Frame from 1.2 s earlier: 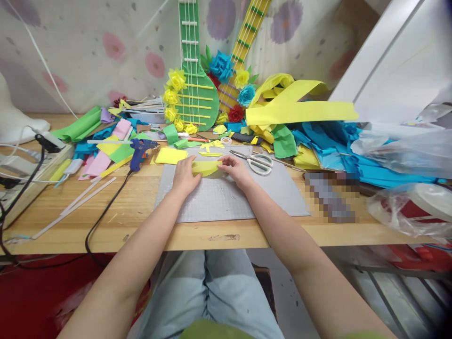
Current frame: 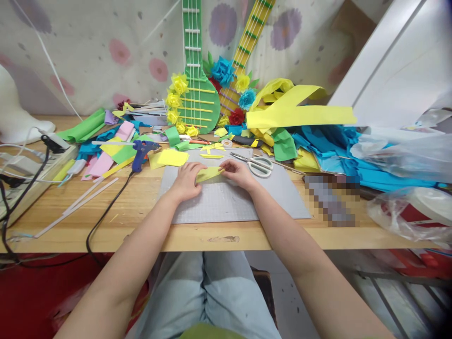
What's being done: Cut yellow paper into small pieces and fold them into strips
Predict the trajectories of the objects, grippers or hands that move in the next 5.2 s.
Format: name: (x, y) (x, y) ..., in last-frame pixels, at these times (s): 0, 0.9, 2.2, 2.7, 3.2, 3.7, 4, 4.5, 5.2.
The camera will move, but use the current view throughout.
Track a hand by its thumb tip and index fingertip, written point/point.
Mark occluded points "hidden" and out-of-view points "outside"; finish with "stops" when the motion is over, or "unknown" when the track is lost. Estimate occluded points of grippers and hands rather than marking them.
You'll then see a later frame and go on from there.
left hand: (198, 184)/(208, 169) (201, 172)/(196, 162) (207, 173)/(203, 172) (209, 176)/(203, 172) (194, 176)/(202, 170) (205, 179)/(202, 170) (206, 179)/(204, 173) (199, 177)/(204, 168) (200, 175)/(201, 167)
right hand: (221, 174)/(221, 168) (222, 171)/(220, 164) (222, 170)/(221, 164) (217, 173)/(220, 163) (226, 171)/(221, 163) (221, 171)/(218, 161) (216, 173)/(208, 165) (218, 169)/(213, 169) (216, 172)/(211, 172)

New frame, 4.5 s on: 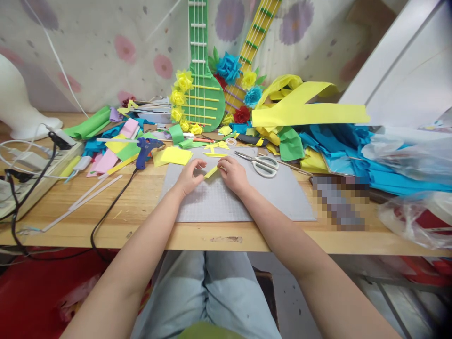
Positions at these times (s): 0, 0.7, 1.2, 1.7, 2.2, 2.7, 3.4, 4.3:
left hand: (202, 176)/(207, 166) (203, 174)/(204, 166) (200, 179)/(204, 173) (202, 182)/(203, 180) stops
right hand: (221, 168)/(216, 168) (219, 171)/(215, 171) (216, 183)/(208, 182) (211, 185)/(210, 184) (213, 181)/(214, 182) (213, 180)/(215, 182) (213, 181)/(214, 182) (215, 182)/(211, 179)

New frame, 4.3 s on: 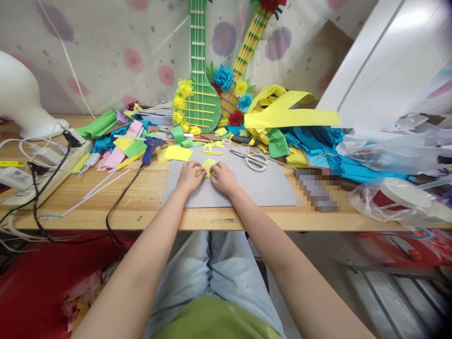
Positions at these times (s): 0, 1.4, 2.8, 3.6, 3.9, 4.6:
left hand: (205, 172)/(205, 173) (203, 178)/(203, 168) (203, 175)/(201, 171) (202, 175)/(202, 175) (203, 176)/(201, 175) (193, 174)/(197, 169)

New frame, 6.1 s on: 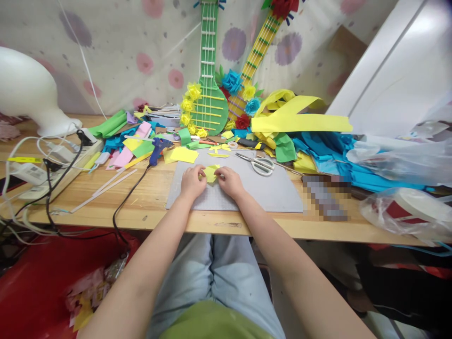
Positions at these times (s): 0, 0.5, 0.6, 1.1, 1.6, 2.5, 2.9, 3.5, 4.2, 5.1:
left hand: (202, 179)/(206, 170) (203, 179)/(207, 175) (204, 179)/(207, 176) (203, 179)/(205, 178) (205, 178)/(207, 178) (210, 179)/(208, 179) (198, 179)/(207, 175) (208, 178)/(208, 179) (202, 180)/(208, 166) (206, 177)/(208, 170)
right hand: (220, 178)/(213, 176) (214, 179)/(213, 179) (214, 178)/(213, 179) (214, 177)/(215, 179) (213, 177)/(215, 179) (214, 177)/(215, 172) (219, 177)/(215, 172) (218, 179)/(212, 175) (209, 177)/(208, 172) (219, 180)/(214, 170)

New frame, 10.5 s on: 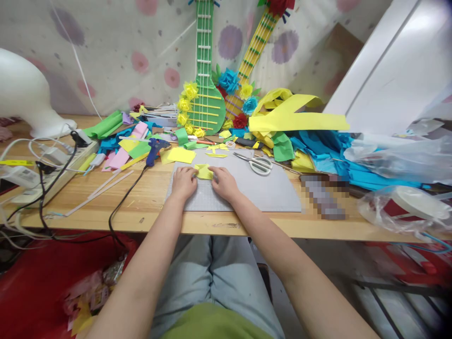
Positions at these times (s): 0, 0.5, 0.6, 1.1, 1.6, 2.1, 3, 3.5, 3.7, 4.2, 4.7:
left hand: (193, 179)/(199, 173) (196, 179)/(199, 168) (196, 179)/(199, 168) (201, 179)/(202, 179) (202, 177)/(200, 179) (202, 177)/(199, 178) (204, 177)/(204, 178) (195, 178)/(200, 174) (189, 176)/(196, 167) (203, 176)/(206, 170) (208, 169)/(208, 168)
right hand: (215, 180)/(208, 169) (209, 176)/(204, 173) (212, 176)/(208, 173) (217, 181)/(211, 173) (215, 178)/(214, 172) (215, 177)/(213, 172) (214, 178)/(213, 174) (219, 179)/(215, 173) (220, 179)/(215, 173) (232, 171)/(234, 166) (217, 176)/(216, 166)

